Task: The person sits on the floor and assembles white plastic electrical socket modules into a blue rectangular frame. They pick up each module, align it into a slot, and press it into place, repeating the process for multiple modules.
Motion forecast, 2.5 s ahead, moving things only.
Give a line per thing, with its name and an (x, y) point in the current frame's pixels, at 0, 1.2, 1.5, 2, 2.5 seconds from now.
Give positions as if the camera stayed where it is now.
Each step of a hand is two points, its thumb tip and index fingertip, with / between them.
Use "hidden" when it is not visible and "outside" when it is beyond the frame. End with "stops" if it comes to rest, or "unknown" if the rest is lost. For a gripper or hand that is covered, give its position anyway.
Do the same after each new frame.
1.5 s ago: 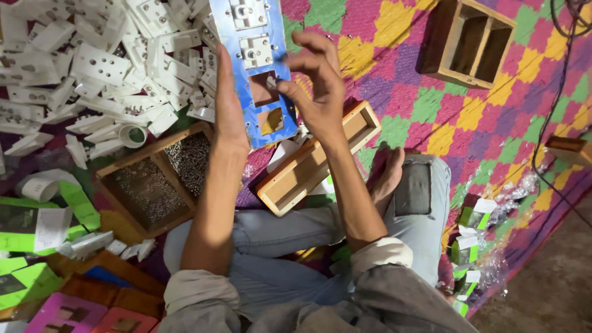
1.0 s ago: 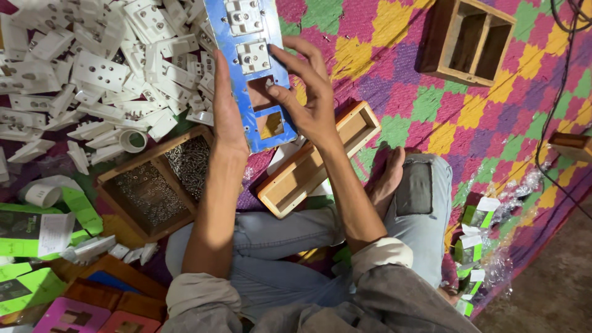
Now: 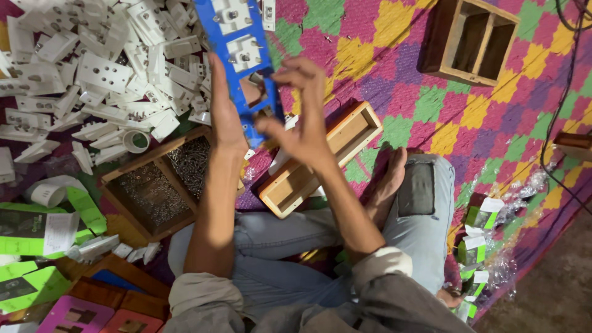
blue rectangular switchboard frame: (239, 42) (247, 52) (240, 64) (151, 54) (165, 52)
narrow white switch module: (268, 14) (268, 14) (268, 14) (268, 14) (304, 42)
left hand: (213, 66)/(248, 46) (213, 60)/(223, 32) (244, 88)/(226, 25) (180, 61)/(187, 46) (191, 54)/(200, 47)
right hand: (252, 121)/(277, 74) (285, 139)/(285, 102) (338, 81)/(340, 68) (275, 14)/outside (315, 50)/(311, 43)

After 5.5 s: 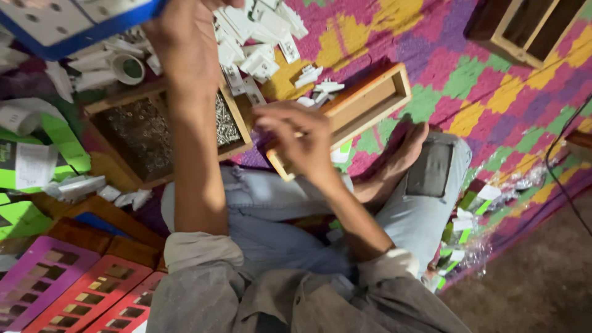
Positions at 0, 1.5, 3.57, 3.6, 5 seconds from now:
blue rectangular switchboard frame: (97, 14) outside hidden hidden outside
left hand: outside (297, 9)/outside unknown
right hand: (266, 119)/(261, 111) outside (244, 144)/(238, 132) (242, 145)/(236, 132) outside

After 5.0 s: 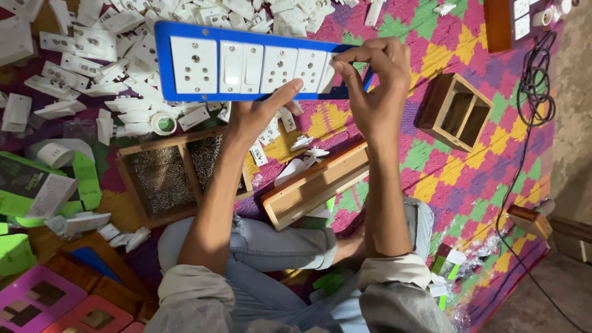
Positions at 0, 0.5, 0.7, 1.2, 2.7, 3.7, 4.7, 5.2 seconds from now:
blue rectangular switchboard frame: (276, 69) (278, 73) (279, 76) (272, 73) (346, 121) (256, 61) (305, 90) (312, 95)
narrow white switch module: (327, 73) (324, 76) (326, 75) (325, 73) (371, 126) (251, 27) (309, 63) (318, 71)
left hand: (298, 87)/(296, 77) (297, 89)/(296, 79) (298, 90)/(296, 78) (294, 87)/(291, 76) (353, 155)/(374, 113) (227, 45)/(264, 31) (284, 72)/(319, 67) (291, 79)/(321, 86)
right hand: (337, 64)/(345, 58) (335, 70)/(339, 47) (333, 68)/(333, 48) (332, 62)/(328, 44) (413, 110)/(409, 119) (371, 114)/(375, 108) (364, 102)/(366, 98) (340, 83)/(343, 74)

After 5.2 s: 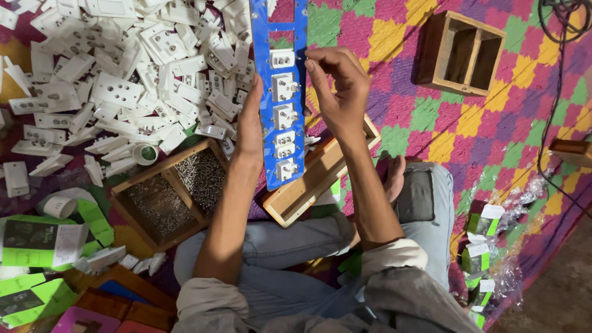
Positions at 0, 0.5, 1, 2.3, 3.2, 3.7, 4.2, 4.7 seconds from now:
blue rectangular switchboard frame: (283, 85) (283, 85) (281, 85) (275, 86) (274, 86) (275, 86) (292, 79) (275, 99)
narrow white switch module: (282, 58) (283, 60) (280, 57) (272, 55) (271, 57) (272, 57) (290, 57) (274, 87)
left hand: (255, 76)/(291, 72) (254, 75)/(291, 73) (251, 74)/(291, 72) (241, 71)/(286, 69) (238, 72)/(285, 70) (238, 74)/(282, 69) (293, 87)/(260, 56) (280, 88)/(276, 71)
right hand: (308, 65)/(309, 54) (300, 65)/(302, 54) (297, 62)/(302, 55) (290, 90)/(301, 71) (292, 90)/(301, 61) (292, 91)/(301, 63) (294, 114)/(315, 70) (287, 136)/(298, 91)

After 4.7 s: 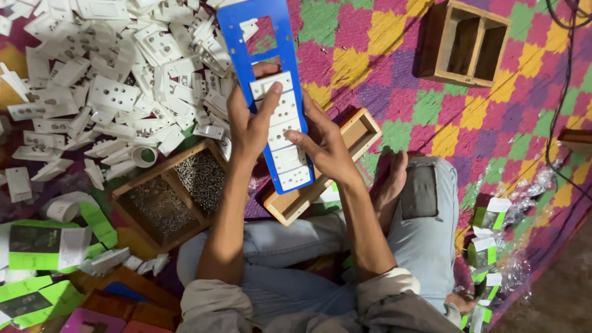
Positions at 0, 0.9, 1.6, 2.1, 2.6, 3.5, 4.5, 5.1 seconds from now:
blue rectangular switchboard frame: (273, 97) (240, 96) (237, 88) (235, 83) (229, 86) (271, 106) stops
narrow white switch module: (271, 85) (228, 71) hidden hidden (215, 59) (270, 81) stops
left hand: (277, 86)/(272, 69) (226, 70)/(228, 53) unknown
right hand: (286, 135)/(296, 88) (327, 111)/(333, 93) (239, 194)/(230, 185) (237, 197)/(231, 190) (304, 162)/(303, 157) (294, 88)/(294, 77) (296, 85)/(298, 57) (294, 76)/(292, 61)

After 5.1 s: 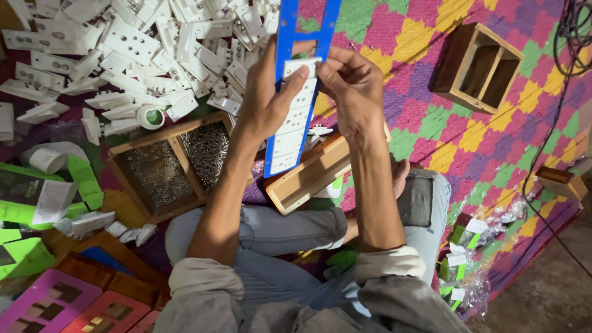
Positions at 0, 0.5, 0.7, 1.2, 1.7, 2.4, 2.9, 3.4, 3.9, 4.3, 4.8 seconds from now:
blue rectangular switchboard frame: (298, 91) (295, 89) (298, 92) (297, 93) (326, 86) (354, 119) (372, 146) outside (245, 4) (249, 4) (251, 5)
narrow white switch module: (302, 68) (298, 68) (303, 70) (299, 70) (327, 64) (340, 95) (351, 123) (251, 34) (262, 62) (267, 64) (268, 67)
left hand: (306, 69)/(303, 37) (304, 69)/(299, 36) (306, 72)/(302, 40) (300, 68)/(293, 38) (335, 100)/(335, 47) (337, 132)/(360, 92) (351, 164)/(356, 105) (254, 65)/(224, 37) (244, 60)/(250, 29) (236, 54)/(266, 37) (237, 50)/(266, 31)
right hand: (322, 65)/(323, 49) (317, 65)/(317, 52) (318, 65)/(320, 54) (321, 71)/(323, 55) (355, 63)/(358, 48) (360, 86)/(360, 76) (372, 103)/(365, 93) (386, 55)/(386, 52) outside outside outside

